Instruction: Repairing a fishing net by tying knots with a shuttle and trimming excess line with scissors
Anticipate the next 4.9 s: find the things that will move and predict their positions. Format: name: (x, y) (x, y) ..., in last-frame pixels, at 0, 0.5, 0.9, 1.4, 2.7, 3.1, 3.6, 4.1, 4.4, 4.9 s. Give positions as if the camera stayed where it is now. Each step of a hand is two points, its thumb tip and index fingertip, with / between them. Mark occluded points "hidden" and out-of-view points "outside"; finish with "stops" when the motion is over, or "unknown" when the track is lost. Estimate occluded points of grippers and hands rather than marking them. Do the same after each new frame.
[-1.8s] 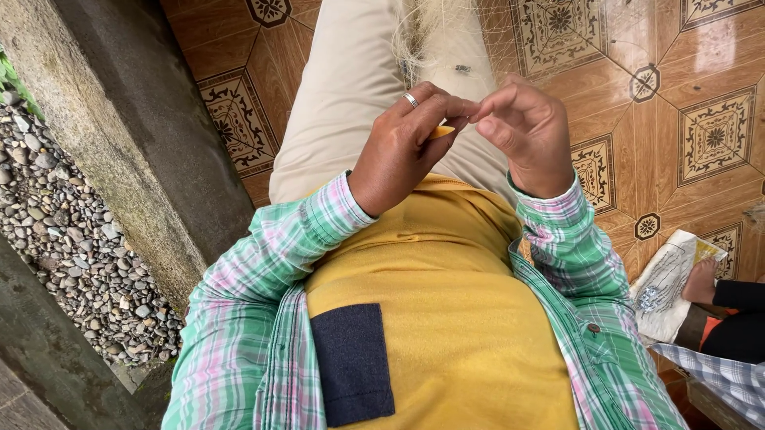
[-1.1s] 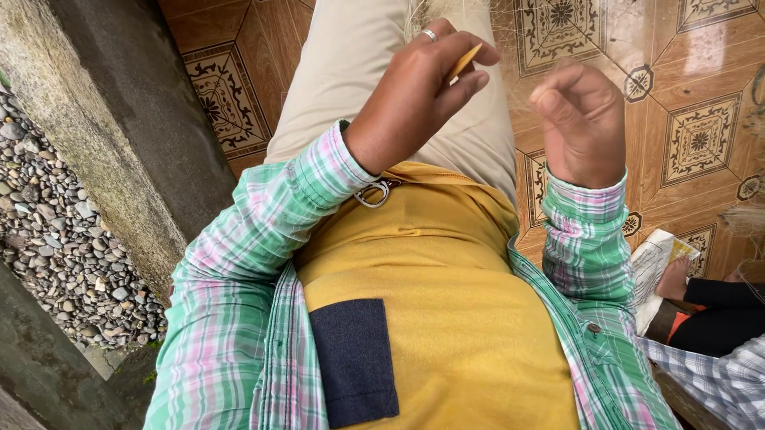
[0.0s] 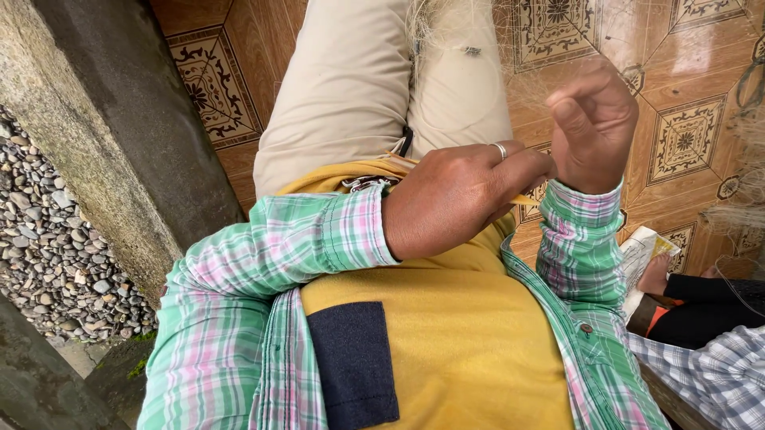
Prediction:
yellow netting shuttle: (520, 199) (501, 177) (449, 86) (492, 120) (442, 85) (438, 103) (401, 124) (395, 143) (398, 145) (403, 89)
translucent fishing net: (496, 50) (495, 45) (502, 30) (526, 22) (499, 24) (506, 30) (488, 21) (484, 23) (486, 19) (523, 2)
left hand: (512, 186)/(542, 175) (508, 173)/(538, 158) (505, 89)/(525, 100) (538, 115)/(559, 105) (514, 94)/(503, 87) (517, 101)/(518, 88) (447, 119)/(482, 101) (441, 145)/(455, 143) (448, 143)/(461, 145) (428, 63)/(466, 37)
right hand: (559, 99)/(560, 101) (550, 102)/(551, 100) (535, 111)/(537, 110) (519, 115)/(522, 111) (500, 106)/(510, 94) (510, 90)/(516, 87) (513, 78)/(521, 78) (516, 72)/(525, 71) (512, 71)/(521, 70) (516, 91)/(522, 93)

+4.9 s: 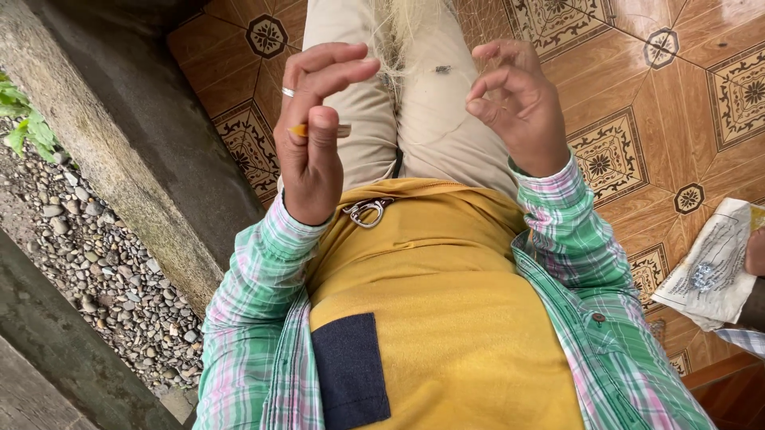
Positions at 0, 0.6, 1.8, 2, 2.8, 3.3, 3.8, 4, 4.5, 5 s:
yellow netting shuttle: (320, 130) (387, 134) (403, 140) (405, 139) (459, 133) (470, 146) (497, 188) (498, 211) (414, 195) (427, 154)
translucent fishing net: (448, 26) (454, 8) (446, 14) (448, 13) (454, 21) (436, 30) (429, 41) (428, 42) (437, 46) (441, 48)
left hand: (320, 110)/(371, 77) (422, 124)/(445, 116) (444, 135)/(430, 129) (451, 132)/(446, 126) (482, 161)/(500, 164) (502, 193)/(509, 199) (525, 253)/(525, 271) (520, 260)/(524, 280) (406, 193)/(418, 184) (400, 138)/(395, 126)
right hand: (466, 100)/(474, 100) (455, 128)/(460, 122) (449, 142)/(452, 133) (445, 144)/(447, 134) (453, 140)/(456, 122) (448, 126)/(455, 113) (456, 121)/(458, 118) (461, 117)/(465, 115) (456, 125)/(462, 120) (451, 129)/(455, 126)

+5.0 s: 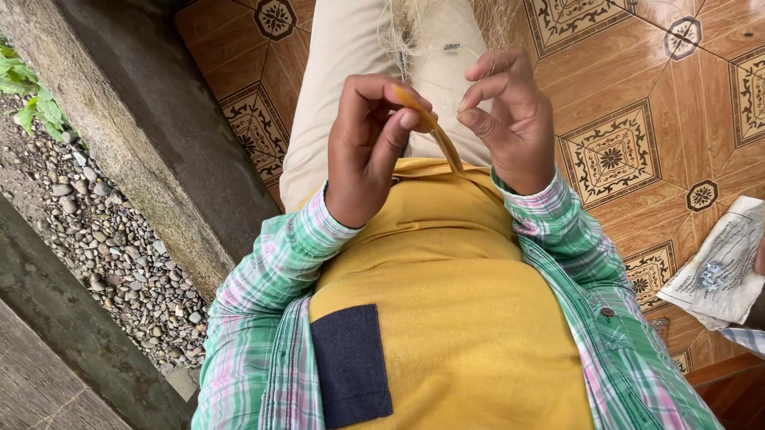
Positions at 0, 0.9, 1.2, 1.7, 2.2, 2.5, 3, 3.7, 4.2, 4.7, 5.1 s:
yellow netting shuttle: (436, 131) (390, 132) (393, 130) (385, 144) (381, 140) (382, 143) (397, 144) (456, 147) (424, 183) (428, 156) (395, 158)
translucent fishing net: (454, 21) (450, 26) (444, 28) (443, 29) (441, 30) (443, 28) (448, 26) (449, 21) (448, 23) stops
left hand: (408, 114)/(404, 102) (372, 143)/(372, 135) (422, 117)/(434, 105) (427, 129)/(437, 119) (410, 129)/(435, 123) (422, 130)/(437, 126) (435, 132)/(434, 137) (461, 166)/(479, 164) (410, 190)/(435, 175) (437, 154)/(430, 124) (415, 152)/(406, 154)
right hand: (462, 108)/(466, 106) (464, 111)/(470, 107) (462, 118)/(467, 112) (461, 129)/(466, 123) (459, 139)/(464, 134) (459, 141)/(462, 136) (454, 142)/(459, 134) (455, 127)/(453, 122) (455, 108)/(462, 107) (451, 114)/(457, 112) (455, 115)/(460, 114)

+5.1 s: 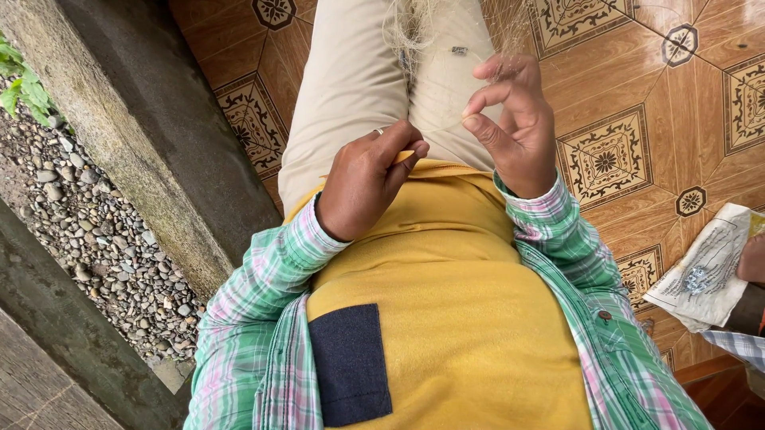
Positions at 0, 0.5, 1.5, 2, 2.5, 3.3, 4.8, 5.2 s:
yellow netting shuttle: (402, 155) (396, 167) (386, 170) (375, 165) (399, 184) (425, 203) (385, 167) (369, 152)
translucent fishing net: (460, 21) (460, 21) (459, 21) (461, 17) (459, 16) (452, 19) (455, 6) (454, 5)
left hand: (423, 150)/(413, 152) (415, 160)/(406, 163) (404, 164)/(392, 169) (395, 154)/(384, 166) (430, 175)/(440, 191) (453, 195)/(450, 208) (413, 149)/(409, 176) (399, 132)/(398, 163)
right hand: (466, 114)/(471, 113) (467, 115)/(471, 113) (468, 116)/(471, 112) (468, 116)/(472, 115) (450, 127)/(452, 122) (429, 130)/(435, 131) (450, 127)/(446, 136) (436, 167)/(438, 152)

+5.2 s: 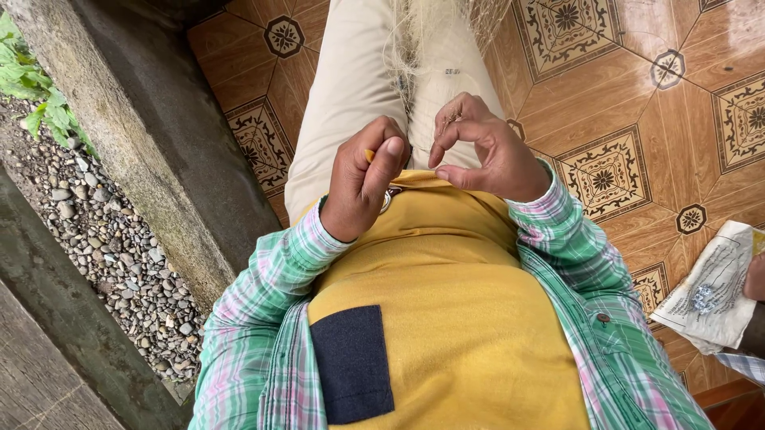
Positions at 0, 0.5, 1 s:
yellow netting shuttle: (369, 156) (378, 162) (414, 196)
left hand: (396, 138)/(396, 168) (404, 143)/(401, 169) (432, 173)/(432, 177)
right hand: (432, 174)/(434, 161) (436, 161)/(443, 153) (458, 135)/(461, 135)

